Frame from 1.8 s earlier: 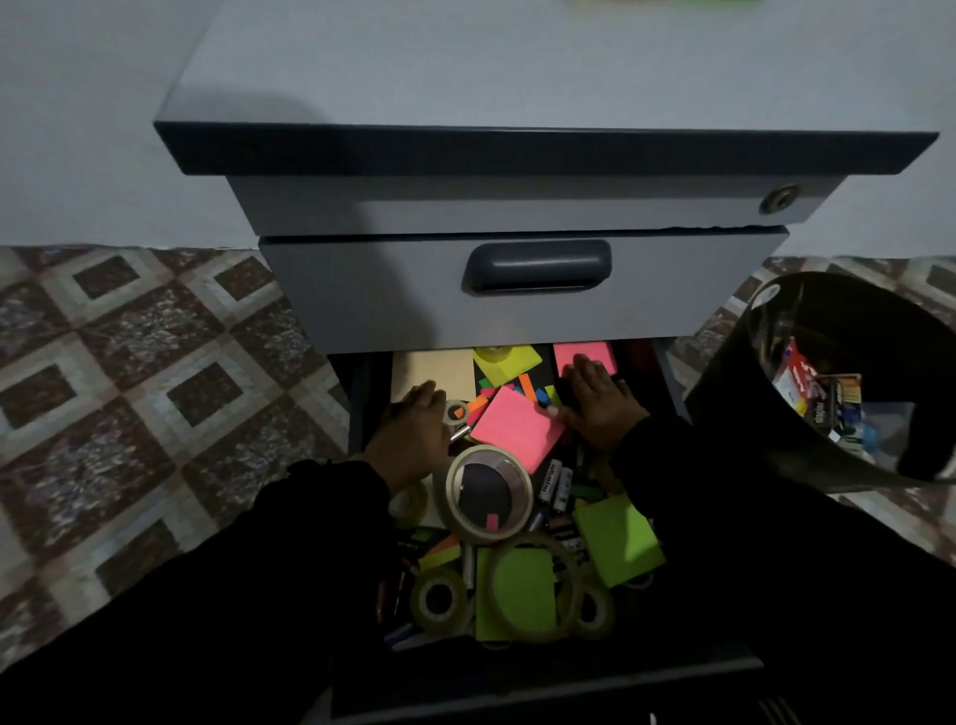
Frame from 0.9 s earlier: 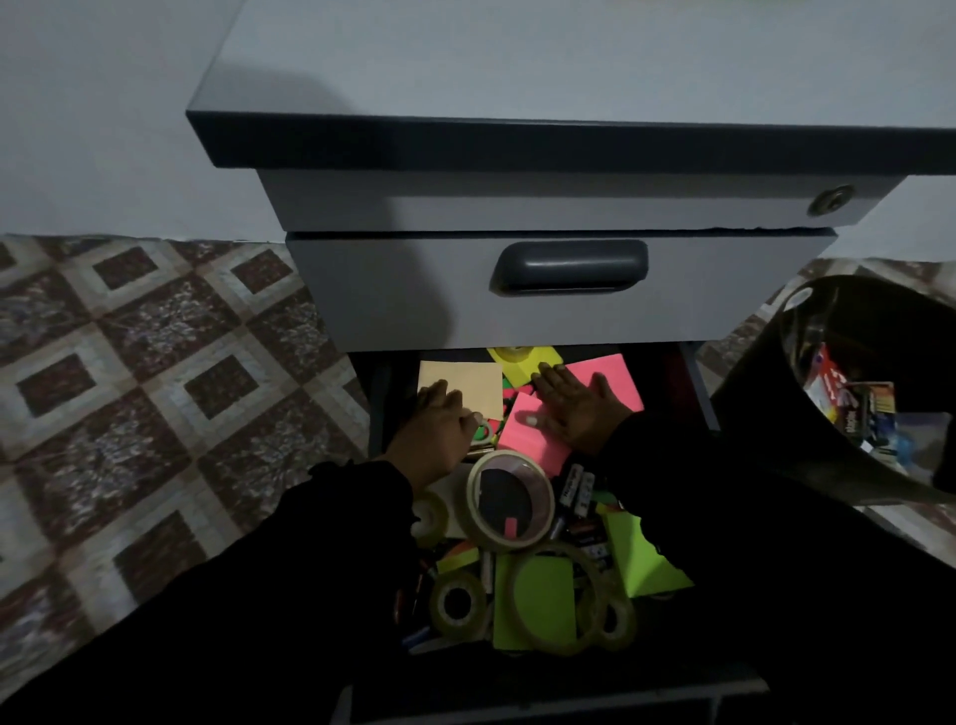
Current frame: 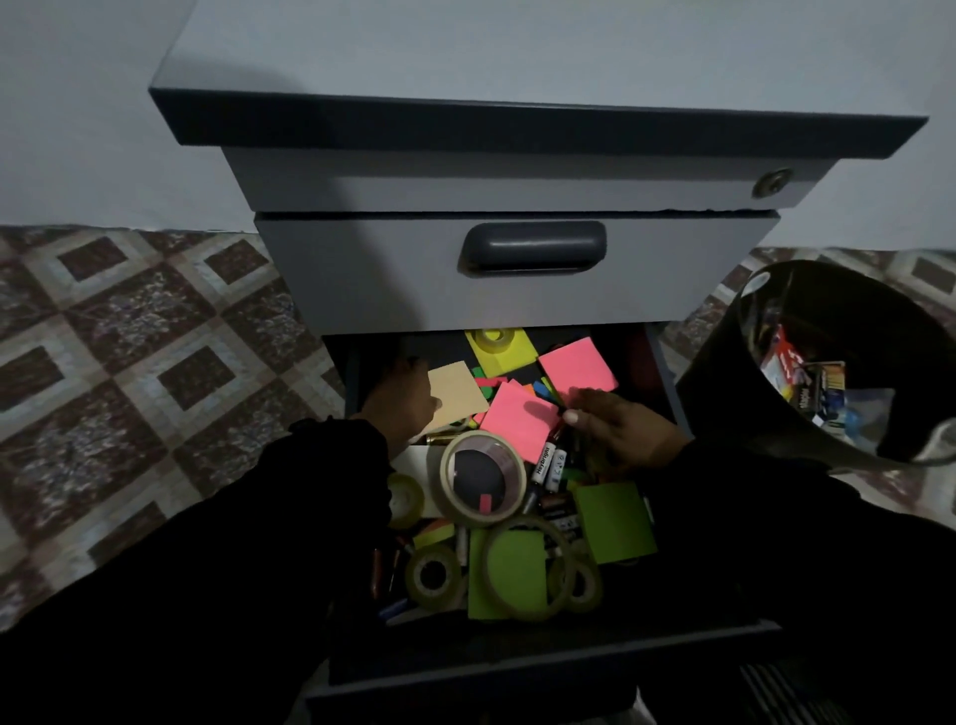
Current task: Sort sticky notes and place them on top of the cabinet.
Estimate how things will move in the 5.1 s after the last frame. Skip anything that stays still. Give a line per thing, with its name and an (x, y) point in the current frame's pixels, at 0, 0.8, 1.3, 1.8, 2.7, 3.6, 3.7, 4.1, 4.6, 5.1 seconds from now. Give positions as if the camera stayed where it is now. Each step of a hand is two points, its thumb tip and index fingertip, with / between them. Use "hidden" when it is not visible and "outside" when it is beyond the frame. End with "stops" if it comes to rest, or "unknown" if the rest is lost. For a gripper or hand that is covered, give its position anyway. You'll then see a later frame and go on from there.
beige sticky note pad: (450, 396) (471, 410) (524, 513) (584, 495) (582, 437) (430, 398) (429, 397) (424, 388) (427, 406) (437, 452)
pink sticky note pad: (520, 422) (520, 422) (520, 422) (520, 422) (520, 422) (517, 417) (517, 417) (503, 430) stops
wide masking tape roll: (481, 477) (481, 477) (482, 477) (482, 476) (416, 375) stops
left hand: (438, 397)/(420, 363) (468, 389)/(468, 375) (526, 491)/(536, 478) (461, 477)/(468, 468) (460, 426)/(452, 376) (417, 394)/(415, 353) (415, 393)/(413, 353) (408, 383)/(405, 348) (415, 404)/(412, 359) (420, 464)/(409, 434)
right hand: (560, 410)/(558, 385) (597, 462)/(595, 413) (569, 499)/(566, 475) (632, 485)/(626, 473) (634, 426)/(621, 422) (537, 459)/(526, 428) (531, 463)/(517, 454) (539, 444)/(538, 438) (590, 447)/(588, 419) (612, 487)/(602, 445)

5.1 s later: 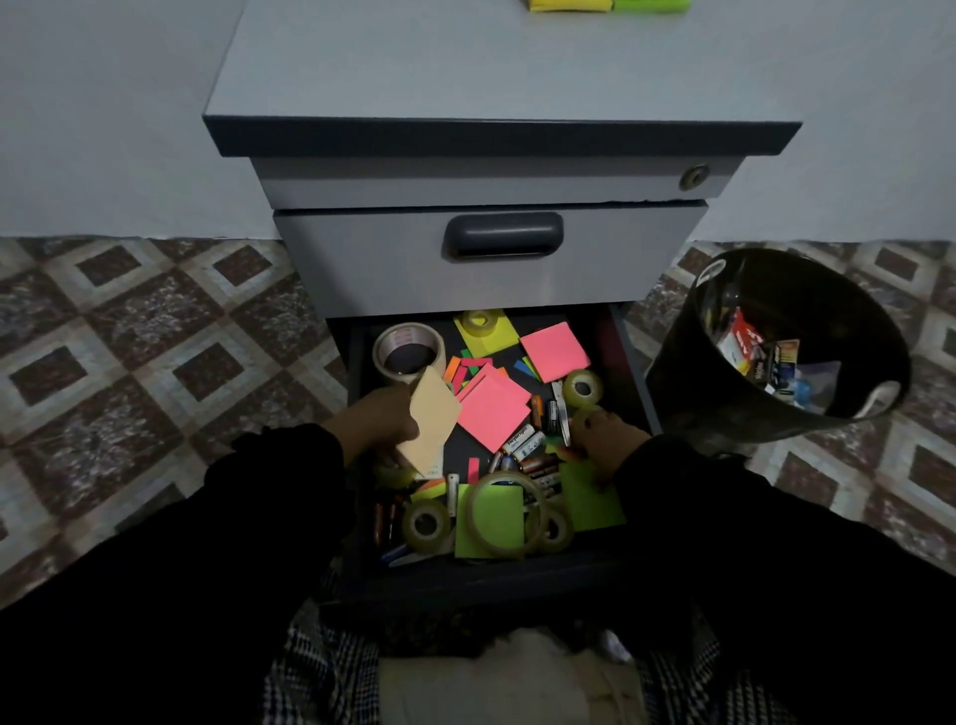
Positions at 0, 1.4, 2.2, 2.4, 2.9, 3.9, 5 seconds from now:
beige sticky note pad: (429, 420) (471, 332) (501, 1) outside outside outside outside
green sticky note pad: (592, 495) (631, 316) outside outside outside stops
left hand: (414, 429)/(404, 406) (438, 347)/(441, 330) outside outside outside outside (435, 461)/(432, 422)
right hand: (584, 449)/(576, 414) (684, 306)/(672, 281) outside outside outside outside (591, 441)/(574, 421)

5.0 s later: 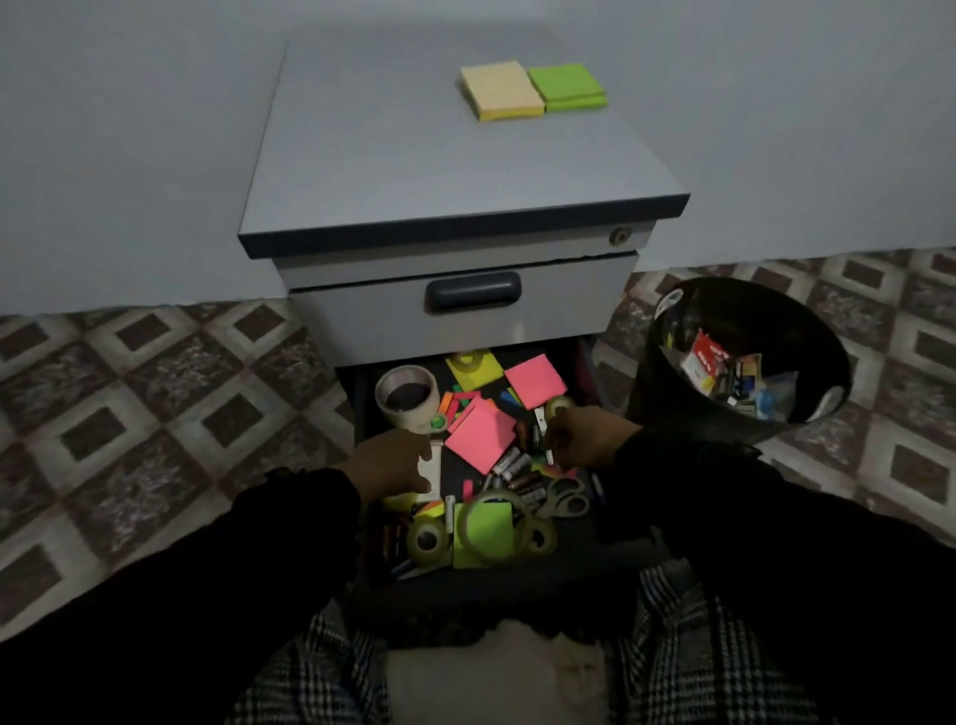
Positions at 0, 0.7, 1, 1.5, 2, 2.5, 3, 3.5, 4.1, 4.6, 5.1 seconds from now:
pink sticky note pad: (481, 435) (481, 443) (483, 447) (499, 442) (538, 453) (545, 464) (560, 425) (586, 264) (570, 115) (571, 79) (566, 88)
white printed notepad: (426, 472) (428, 473) (429, 473) (428, 481) (425, 498) (417, 483) (433, 446) (477, 288) (478, 124) (466, 85) (498, 62)
left hand: (430, 483)/(427, 451) (422, 479)/(424, 438) (421, 479)/(423, 436) (423, 487)/(424, 436) (430, 474)/(430, 455) (409, 454)/(414, 440) (410, 439)/(408, 420) (443, 298)/(441, 285) (455, 137)/(445, 119) (447, 99)/(439, 84) (477, 76)/(475, 63)
right hand: (559, 457)/(547, 441) (485, 454)/(504, 411) (492, 459)/(513, 414) (518, 448)/(521, 440) (554, 444)/(562, 431) (564, 449)/(565, 438) (594, 409)/(586, 398) (643, 247)/(630, 242) (614, 100)/(611, 102) (609, 65)/(607, 76) (607, 65)/(612, 66)

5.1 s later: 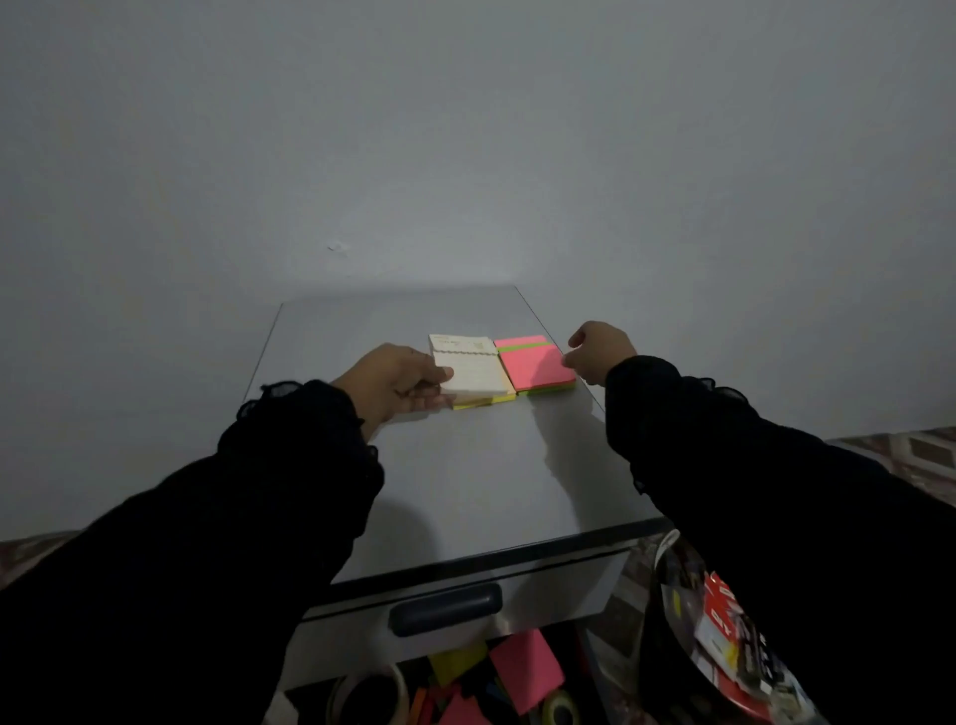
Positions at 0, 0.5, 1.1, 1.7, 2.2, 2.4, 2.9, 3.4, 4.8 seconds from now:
pink sticky note pad: (463, 713) (463, 713) (463, 713) (463, 713) (463, 713) (463, 713) (463, 713) (463, 713) outside
white printed notepad: (469, 366) (482, 379) stops
left hand: (449, 380)/(446, 373) (462, 379)/(452, 385) (463, 628)/(450, 612) outside outside outside outside outside outside
right hand: (573, 356)/(577, 350) (587, 367)/(590, 353) (547, 579)/(544, 558) outside outside outside outside outside outside

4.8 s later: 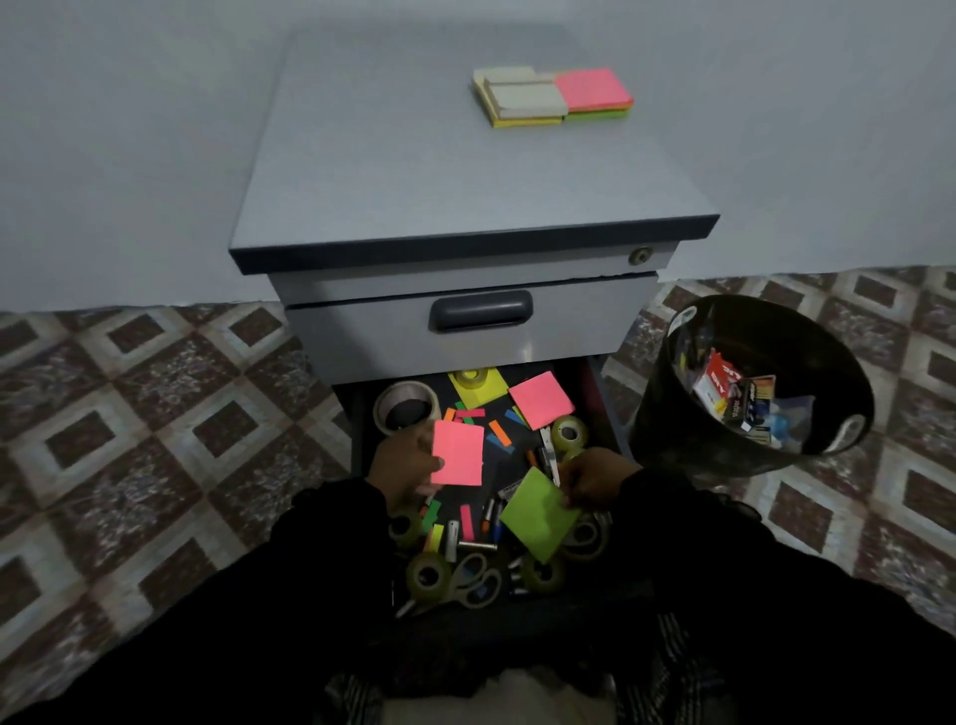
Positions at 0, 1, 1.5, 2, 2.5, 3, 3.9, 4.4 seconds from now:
green sticky note pad: (541, 514) (633, 224) (604, 69) (586, 74) (586, 80) (595, 89) stops
pink sticky note pad: (457, 453) (510, 199) (493, 91) (497, 89) (525, 75) (526, 91) stops
left hand: (439, 460)/(442, 446) (476, 211)/(474, 192) (469, 106)/(463, 88) (475, 97)/(471, 87) (502, 86)/(495, 79) (515, 92)/(504, 82) (447, 460)/(442, 441) (447, 462)/(445, 442)
right hand: (560, 502)/(569, 507) (678, 211)/(691, 206) (649, 72)/(661, 56) (625, 70)/(624, 57) (617, 83)/(621, 77) (626, 90)/(628, 80) (572, 445)/(566, 435) (541, 433)/(552, 404)

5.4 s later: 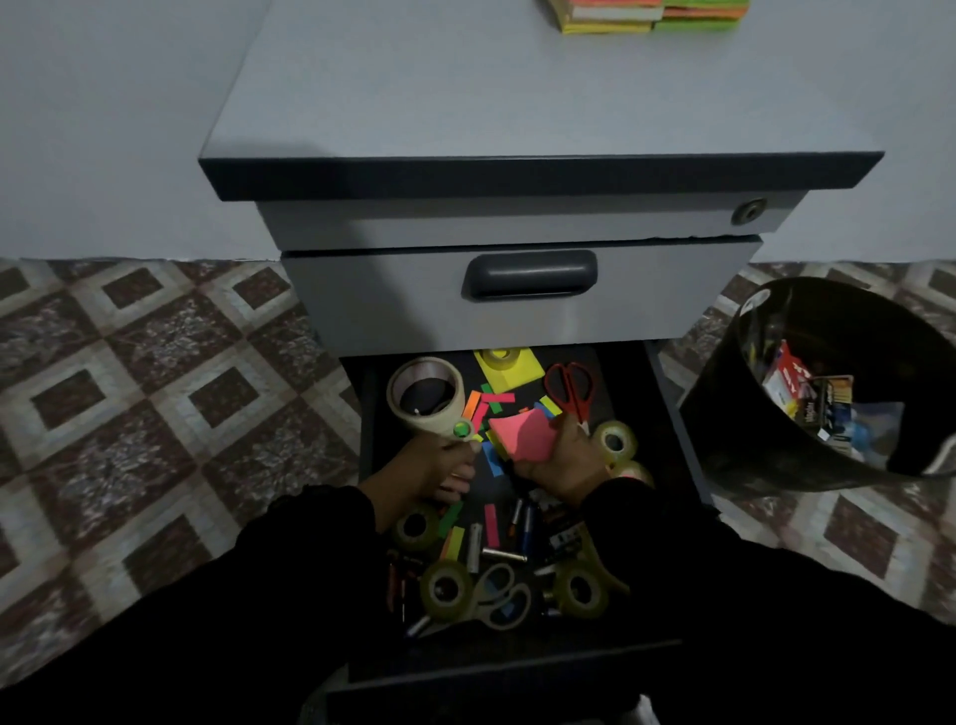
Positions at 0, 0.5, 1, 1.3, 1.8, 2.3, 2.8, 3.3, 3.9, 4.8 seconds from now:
pink sticky note pad: (524, 437) (467, 468) (459, 467) (460, 465) (462, 464) (467, 467) (464, 466) (469, 469) (474, 468) (546, 351)
yellow sticky note pad: (509, 369) (509, 369) (507, 369) (519, 387) (523, 397) (522, 401) (534, 411) (557, 458) (564, 447) (720, 334)
small clear tape roll: (500, 357) (500, 357) (500, 357) (509, 375) (516, 385) (515, 389) (515, 395) (543, 429) (511, 430) (511, 430)
left hand: (479, 447)/(476, 465) (451, 473)/(455, 465) (431, 465)/(445, 465) (439, 465)/(443, 472) (444, 471)/(441, 461) (446, 476)/(450, 456) (453, 475)/(451, 460) (456, 477)/(461, 452) (455, 475)/(453, 454) (508, 365)/(517, 334)
right hand: (510, 459)/(553, 419) (462, 463)/(493, 458) (503, 423)/(506, 378) (517, 443)/(522, 403) (515, 429)/(572, 376) (532, 405)/(560, 385) (548, 413)/(567, 395) (564, 466)/(589, 422) (585, 430)/(600, 426) (782, 306)/(776, 304)

